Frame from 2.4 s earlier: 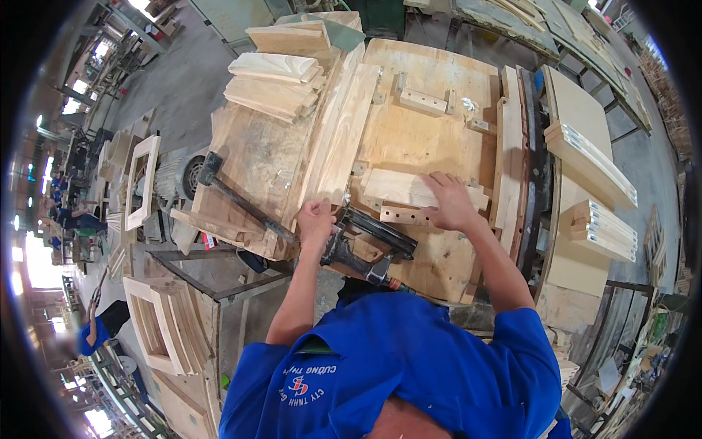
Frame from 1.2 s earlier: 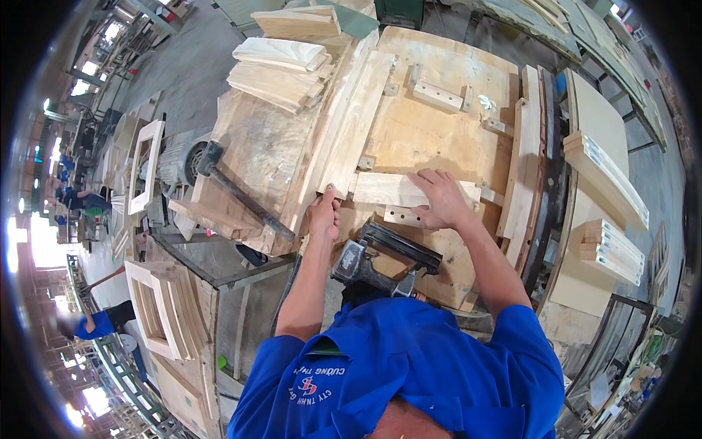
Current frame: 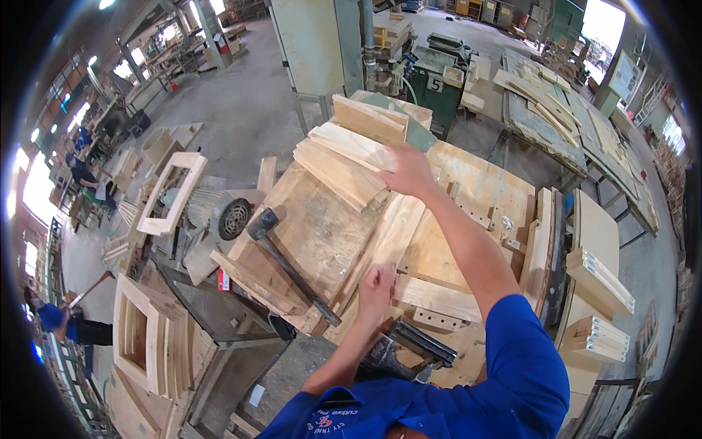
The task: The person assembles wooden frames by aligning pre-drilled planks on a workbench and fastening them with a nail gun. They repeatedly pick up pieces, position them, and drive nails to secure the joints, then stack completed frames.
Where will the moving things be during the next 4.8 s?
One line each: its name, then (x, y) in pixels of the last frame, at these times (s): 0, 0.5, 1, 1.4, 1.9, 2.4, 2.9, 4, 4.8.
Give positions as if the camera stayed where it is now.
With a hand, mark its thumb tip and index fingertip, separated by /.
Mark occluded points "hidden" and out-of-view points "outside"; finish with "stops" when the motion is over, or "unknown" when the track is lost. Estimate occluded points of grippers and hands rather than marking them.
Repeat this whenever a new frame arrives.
long wooden plank: (395, 236) (403, 229) (403, 229) (403, 229) (439, 204) (425, 208) (422, 204) (388, 218) (401, 227)
short wooden plank: (353, 146) (444, 225) (487, 238) (448, 246) (482, 206) (474, 196) stops
left hand: (391, 266)/(396, 266) (440, 229)/(433, 240) (442, 257)/(446, 267) (409, 247)/(411, 247) (427, 230)/(418, 212) (412, 228)/(413, 212) (413, 227)/(414, 212) (410, 227)/(406, 218) (456, 282)/(455, 275)
right hand: (384, 175)/(391, 149) (473, 268)/(485, 234) (470, 255)/(480, 226) (445, 284)/(447, 267) (478, 223)/(483, 199) (468, 207)/(470, 189) (468, 208)/(469, 192) (459, 277)/(455, 267) (605, 340)/(597, 346)

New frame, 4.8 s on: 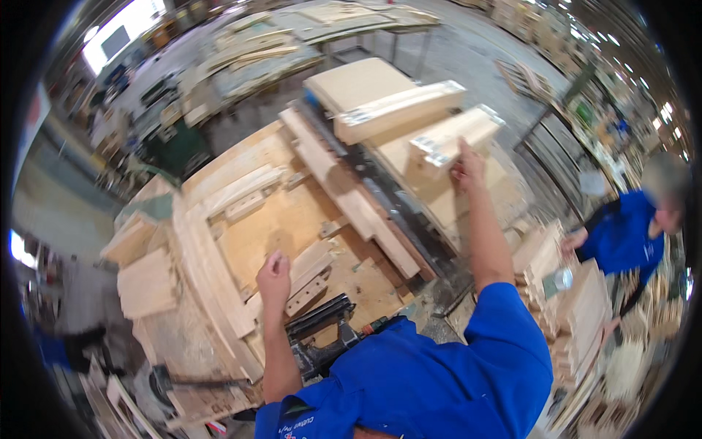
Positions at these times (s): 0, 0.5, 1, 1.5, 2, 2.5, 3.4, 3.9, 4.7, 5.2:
long wooden plank: (466, 148) (502, 158) (333, 185) (262, 283) (318, 262) (326, 216) (347, 192) (322, 190) (321, 182) (320, 180)
left hand: (286, 258)/(282, 253) (282, 282)/(277, 278) (331, 235)/(331, 227) (281, 325)/(286, 309) outside (265, 346)/(257, 327) (290, 279)/(285, 269) (293, 254)/(288, 250) (287, 241)/(282, 237) (96, 391)/(110, 400)
right hand: (462, 138)/(463, 148) (501, 167)/(496, 163) (365, 202)/(358, 174) (286, 284)/(259, 289) (330, 273)/(313, 252) (341, 251)/(333, 216) (340, 223)/(352, 187) (321, 211)/(329, 180) (320, 199)/(323, 175) (321, 197)/(325, 170)

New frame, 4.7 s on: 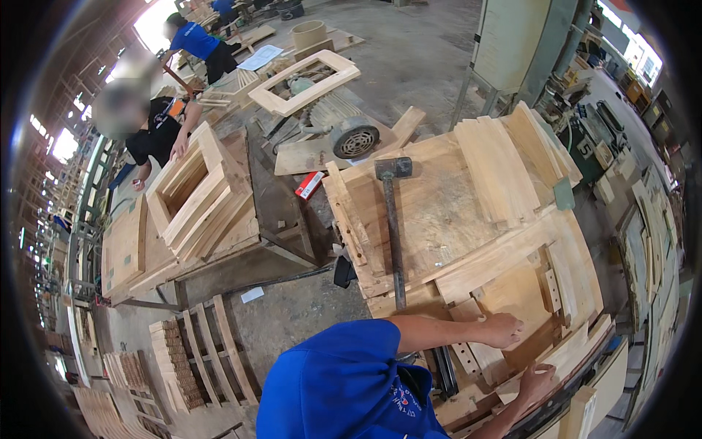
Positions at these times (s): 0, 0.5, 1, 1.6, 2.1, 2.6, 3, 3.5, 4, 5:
left hand: (516, 339)/(519, 330) (384, 66)/(358, 76) (332, 83)/(310, 93) (330, 82)/(312, 92) (335, 84)/(315, 90) (333, 88)/(316, 90) (328, 87)/(318, 89) (329, 88)/(316, 90) (329, 91)/(326, 87) (552, 358)/(542, 359)

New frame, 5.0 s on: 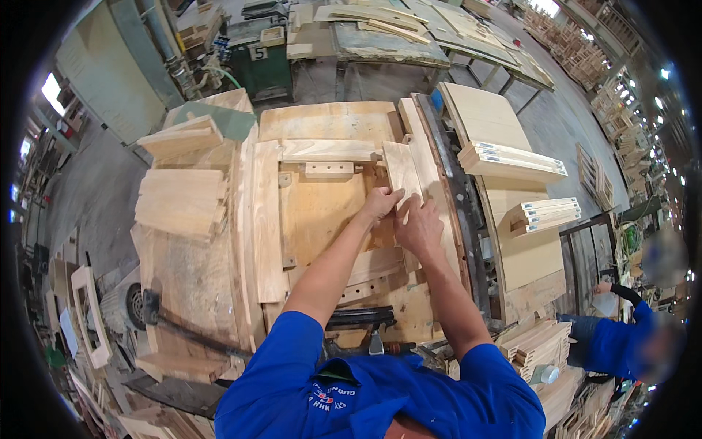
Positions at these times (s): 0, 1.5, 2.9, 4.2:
short wooden plank: (371, 266) (379, 269) (370, 265) (345, 266)
long wooden plank: (406, 192) (409, 211) (400, 205) (394, 204)
left hand: (406, 188)/(403, 198) (406, 199)/(400, 207) (397, 192)/(393, 202) (352, 292)/(340, 255)
right hand: (399, 222)/(417, 196) (352, 297)/(352, 264) (344, 296)/(346, 262) (368, 276)/(354, 251)

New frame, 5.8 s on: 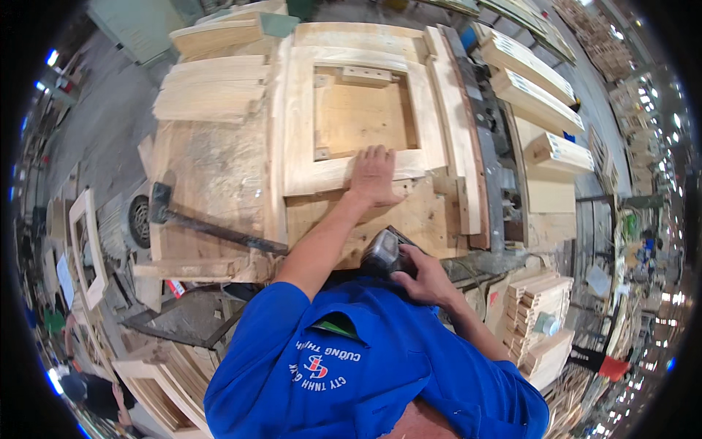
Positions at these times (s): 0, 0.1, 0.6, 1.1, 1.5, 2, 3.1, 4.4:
pneumatic nail gun: (389, 256) (413, 256) (466, 189) (456, 174) (456, 171) (445, 80) (372, 51) (346, 152)
left hand: (400, 195)/(392, 151) (399, 195)/(391, 151) (406, 192)/(395, 154) (430, 195)/(424, 198) (433, 195)/(430, 196) (423, 99)/(420, 102) (361, 77)/(363, 79) (349, 183)/(351, 184)
right hand: (395, 275)/(399, 248) (420, 272)/(421, 250) (485, 174)/(463, 177) (471, 158)/(450, 164) (469, 155)/(452, 161) (458, 59)/(443, 66) (377, 28)/(366, 45) (355, 127)/(348, 148)

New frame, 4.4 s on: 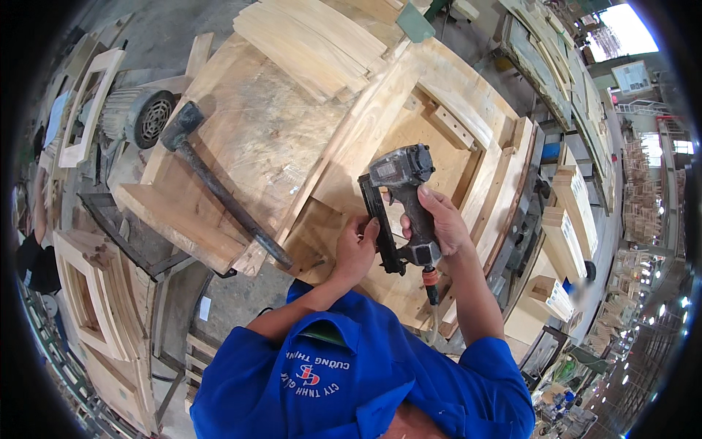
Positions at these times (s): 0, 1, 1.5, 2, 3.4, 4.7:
short wooden plank: (393, 223) (393, 223) (393, 223) (392, 205) (136, 418) (101, 336)
long wooden plank: (364, 137) (364, 137) (364, 137) (364, 137) hidden (65, 273)
short wooden plank: (456, 108) (456, 108) (456, 108) (456, 108) hidden (78, 224)
long wooden plank: (479, 192) (479, 192) (479, 192) (479, 192) (478, 392) (117, 294)
pneumatic nail gun: (401, 203) (363, 280) (343, 269) (345, 273) (345, 273) hidden
left hand: (377, 220)/(376, 220) (321, 238)/(323, 250) (305, 274)/(305, 273) (340, 293)/(333, 294) outside/(156, 407) (90, 341)/(94, 333)
right hand: (424, 185)/(403, 196) (369, 299)/(373, 273) (327, 285)/(332, 259) (406, 212)/(416, 198) outside (72, 247)/(79, 243)

